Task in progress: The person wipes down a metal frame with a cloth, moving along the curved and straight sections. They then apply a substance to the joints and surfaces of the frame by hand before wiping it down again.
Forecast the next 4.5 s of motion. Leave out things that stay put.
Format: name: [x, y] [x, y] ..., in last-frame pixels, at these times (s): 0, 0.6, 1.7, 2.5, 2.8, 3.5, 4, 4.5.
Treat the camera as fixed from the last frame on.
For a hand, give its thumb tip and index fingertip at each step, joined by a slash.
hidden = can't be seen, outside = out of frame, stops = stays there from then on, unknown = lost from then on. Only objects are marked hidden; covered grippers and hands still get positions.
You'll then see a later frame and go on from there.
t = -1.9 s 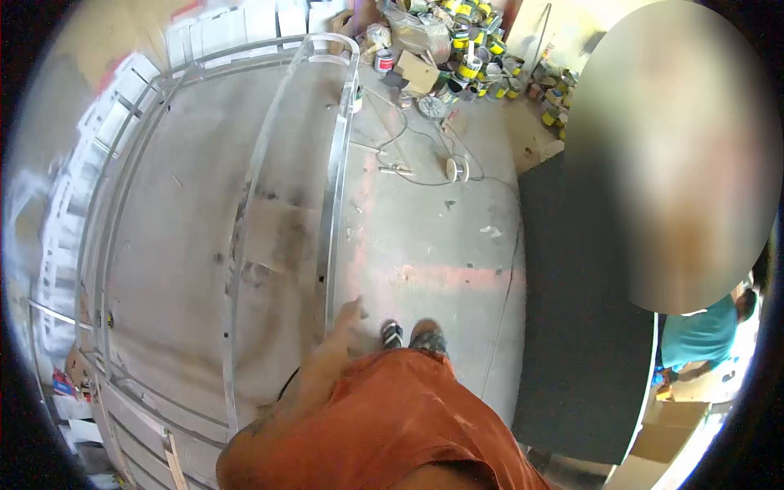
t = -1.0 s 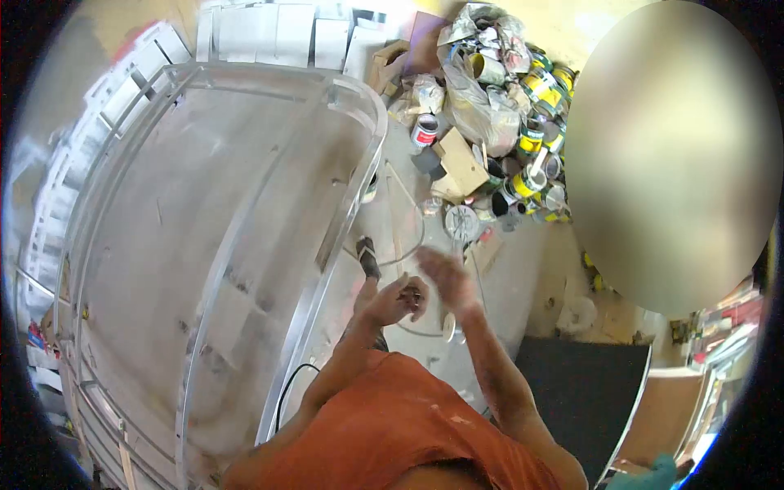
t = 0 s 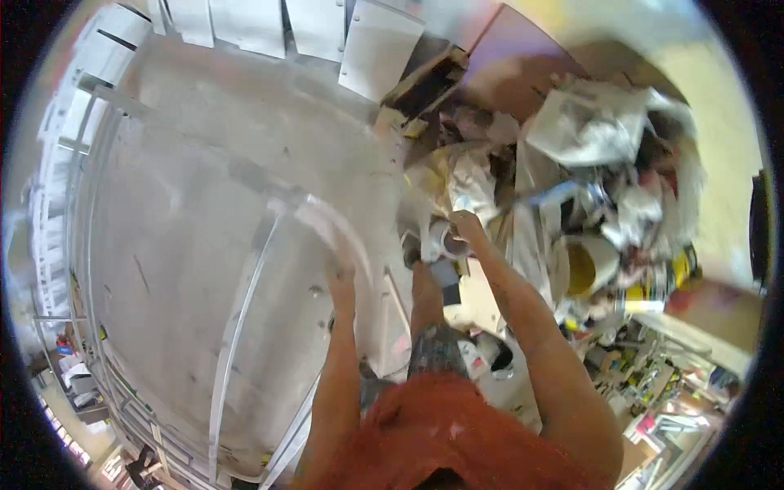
crumpled white cloth: hidden hidden [268, 221] [269, 239] [240, 318] [219, 406] [254, 265] [219, 418]
left hand: [351, 261]/[343, 257] [358, 258]/[337, 255] [315, 392]/[313, 392] [300, 404]/[298, 403] stops
right hand: [451, 212]/[454, 210] [446, 131]/[447, 126] [274, 231]/[257, 226] [275, 241]/[251, 237] [248, 317]/[228, 319] [222, 400]/[218, 408] [250, 272]/[240, 263] [217, 422]/[211, 412]

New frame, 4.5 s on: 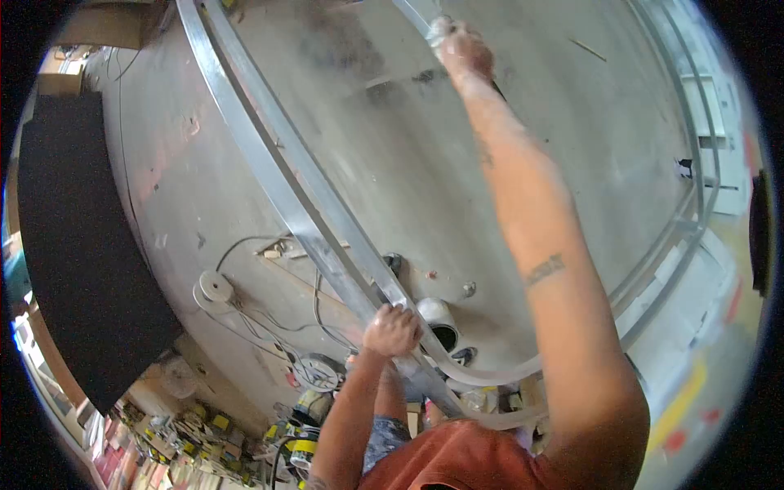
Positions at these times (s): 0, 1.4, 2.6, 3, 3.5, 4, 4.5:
crumpled white cloth: [441, 33] [520, 146] [565, 409] [586, 388] [576, 391] [500, 413] [540, 416]
left hand: [418, 325]/[411, 317] [416, 325]/[412, 323] [585, 342]/[592, 336] [591, 341]/[597, 333] [590, 339]/[592, 336] [588, 335]/[588, 329] [585, 328]/[584, 322]
right hand: [445, 24]/[464, 28] [513, 157]/[519, 153] [559, 407]/[572, 408] [583, 388]/[591, 389] [580, 394]/[574, 389] [514, 405]/[510, 394] [545, 414]/[546, 406]

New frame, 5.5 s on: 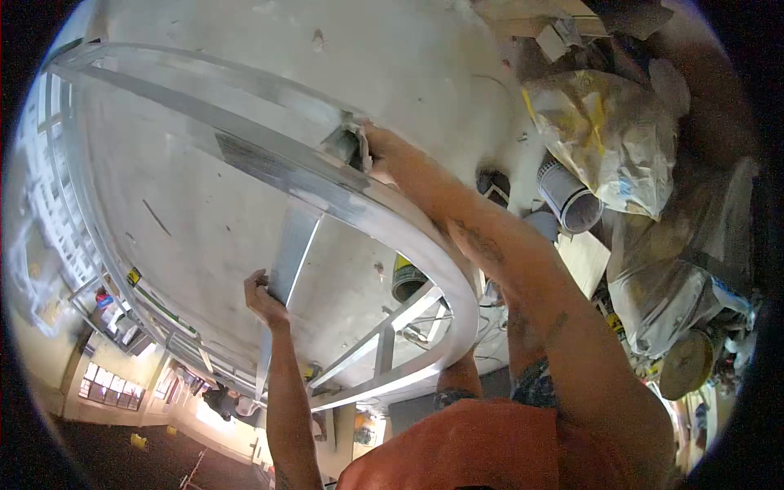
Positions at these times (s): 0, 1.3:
crumpled white cloth: [350, 143] [383, 144]
right hand: [354, 121]/[341, 128] [379, 149]/[391, 126]

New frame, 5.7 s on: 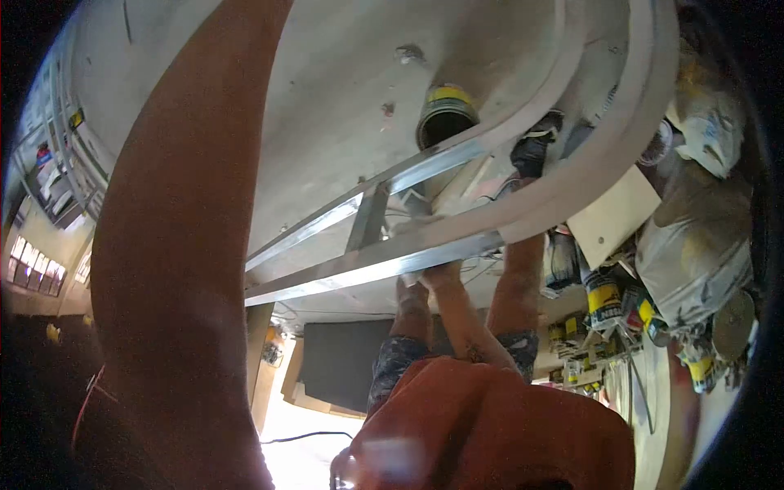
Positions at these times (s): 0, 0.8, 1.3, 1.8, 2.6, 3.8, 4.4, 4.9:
crumpled white cloth: hidden hidden [484, 194] [478, 200] [309, 251] [370, 172] [273, 262] [287, 245]

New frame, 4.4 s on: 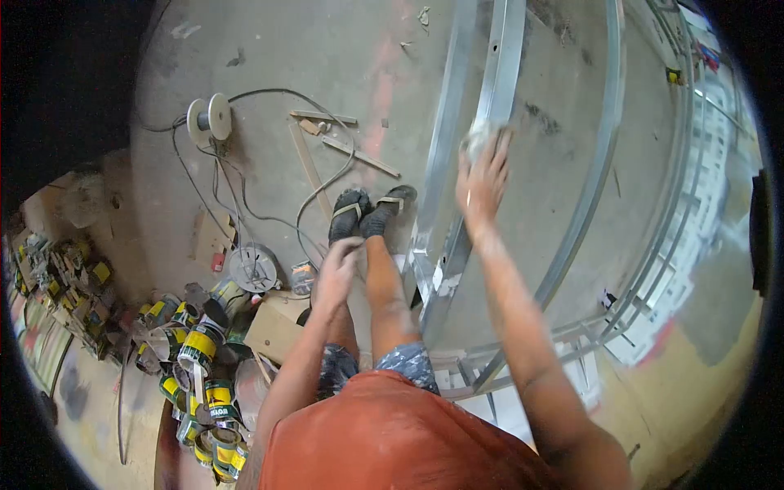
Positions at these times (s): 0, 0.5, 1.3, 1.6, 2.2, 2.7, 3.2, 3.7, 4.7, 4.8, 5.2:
crumpled white cloth: [480, 142] [468, 175] [428, 266] [443, 52] [422, 138] [422, 138] [443, 125] [444, 121] [435, 184] [420, 214] [425, 167]
left hand: [354, 254]/[361, 242] [487, 181]/[469, 157] [425, 232]/[427, 227] [440, 45]/[435, 43] [447, 89]/[440, 85] [405, 130]/[401, 124] [452, 140]/[444, 135] [454, 119]/[433, 104] [441, 193]/[441, 175] [430, 217]/[420, 200] [426, 133]/[422, 128]
right hand: [465, 149]/[500, 128] [542, 191]/[529, 174] [521, 88]/[511, 88] [512, 88]/[511, 91] [501, 88]/[511, 85] [499, 93]/[511, 88] [495, 86]/[511, 84] stops

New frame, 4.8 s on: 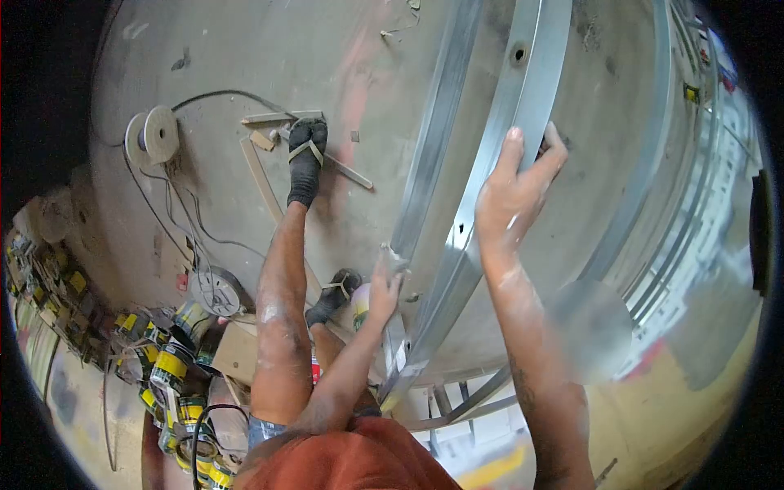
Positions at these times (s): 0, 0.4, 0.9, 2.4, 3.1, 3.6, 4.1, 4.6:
crumpled white cloth: [392, 261] [401, 203] outside [645, 200] hidden hidden [656, 58] hidden
left hand: [403, 269]/[392, 246] [404, 159]/[401, 149] outside unknown
right hand: [513, 131]/[545, 125] [514, 131]/[551, 123] [505, 154]/[545, 141] [642, 217]/[659, 211] unknown

